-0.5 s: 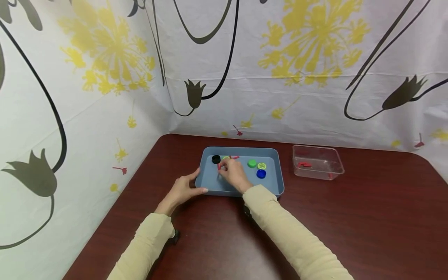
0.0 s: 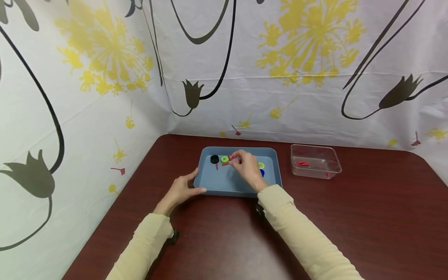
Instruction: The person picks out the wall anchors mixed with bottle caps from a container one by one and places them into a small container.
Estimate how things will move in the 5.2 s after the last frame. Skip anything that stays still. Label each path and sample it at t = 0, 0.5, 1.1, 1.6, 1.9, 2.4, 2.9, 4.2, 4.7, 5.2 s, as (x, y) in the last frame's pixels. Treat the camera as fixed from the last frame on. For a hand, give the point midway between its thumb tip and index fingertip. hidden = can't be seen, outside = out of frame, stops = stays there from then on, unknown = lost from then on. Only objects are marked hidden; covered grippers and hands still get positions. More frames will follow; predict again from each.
red wall anchor: (232, 157) (258, 148) (289, 147) (311, 148) (313, 150) (316, 155) hidden (300, 172) stops
right hand: (235, 160) (259, 150) (292, 148) (314, 148) (317, 150) (316, 150) (315, 148) (234, 153) (230, 162) (230, 161)

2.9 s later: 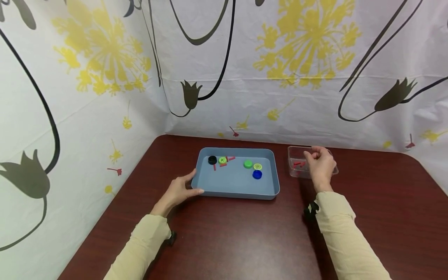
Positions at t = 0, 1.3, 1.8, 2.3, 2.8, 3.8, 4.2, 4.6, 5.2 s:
red wall anchor: (223, 165) (223, 165) (223, 165) hidden hidden hidden (224, 166) (229, 168) (235, 160)
right hand: (312, 149) (232, 154) (228, 162) (228, 162) (228, 162) (228, 165) (229, 169) (230, 172) (236, 161)

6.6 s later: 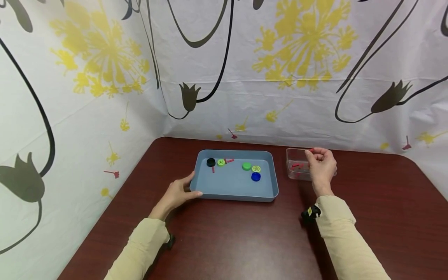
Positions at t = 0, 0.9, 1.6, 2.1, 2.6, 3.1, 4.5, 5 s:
red wall anchor: (311, 150) (314, 154) (312, 165) (311, 173) stops
right hand: (314, 150) (316, 152) (310, 143) (267, 131) (232, 146) (218, 162) (216, 169) (216, 170)

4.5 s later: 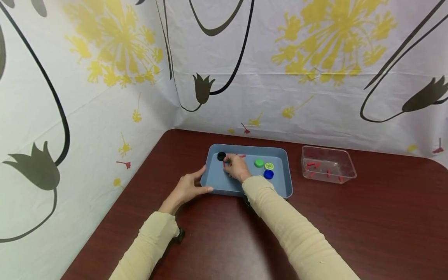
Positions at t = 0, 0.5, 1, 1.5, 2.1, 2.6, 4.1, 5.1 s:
red wall anchor: (224, 164) (224, 164) (226, 166) (231, 170) (252, 158) (302, 146) (324, 166) (324, 166)
right hand: (228, 165) (227, 166) (229, 169) (233, 174) (255, 160) (306, 147) (329, 149) (257, 142)

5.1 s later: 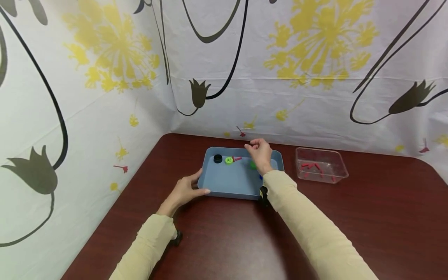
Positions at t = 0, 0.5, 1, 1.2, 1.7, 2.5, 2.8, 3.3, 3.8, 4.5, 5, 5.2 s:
right hand: (252, 144) (244, 155) (243, 157) stops

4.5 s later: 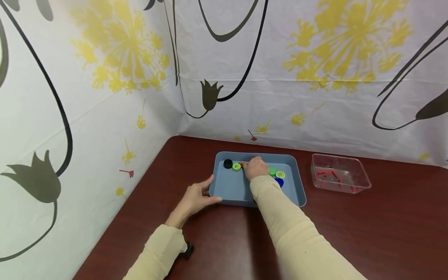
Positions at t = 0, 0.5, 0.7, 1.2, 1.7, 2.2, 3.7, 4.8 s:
red wall anchor: (246, 163) (247, 163) (248, 163) (249, 164) (250, 163) (248, 163) (258, 163) (336, 149)
right hand: (252, 164) (253, 164) (254, 164) (256, 163) (257, 163) (255, 162) (258, 165) (337, 148)

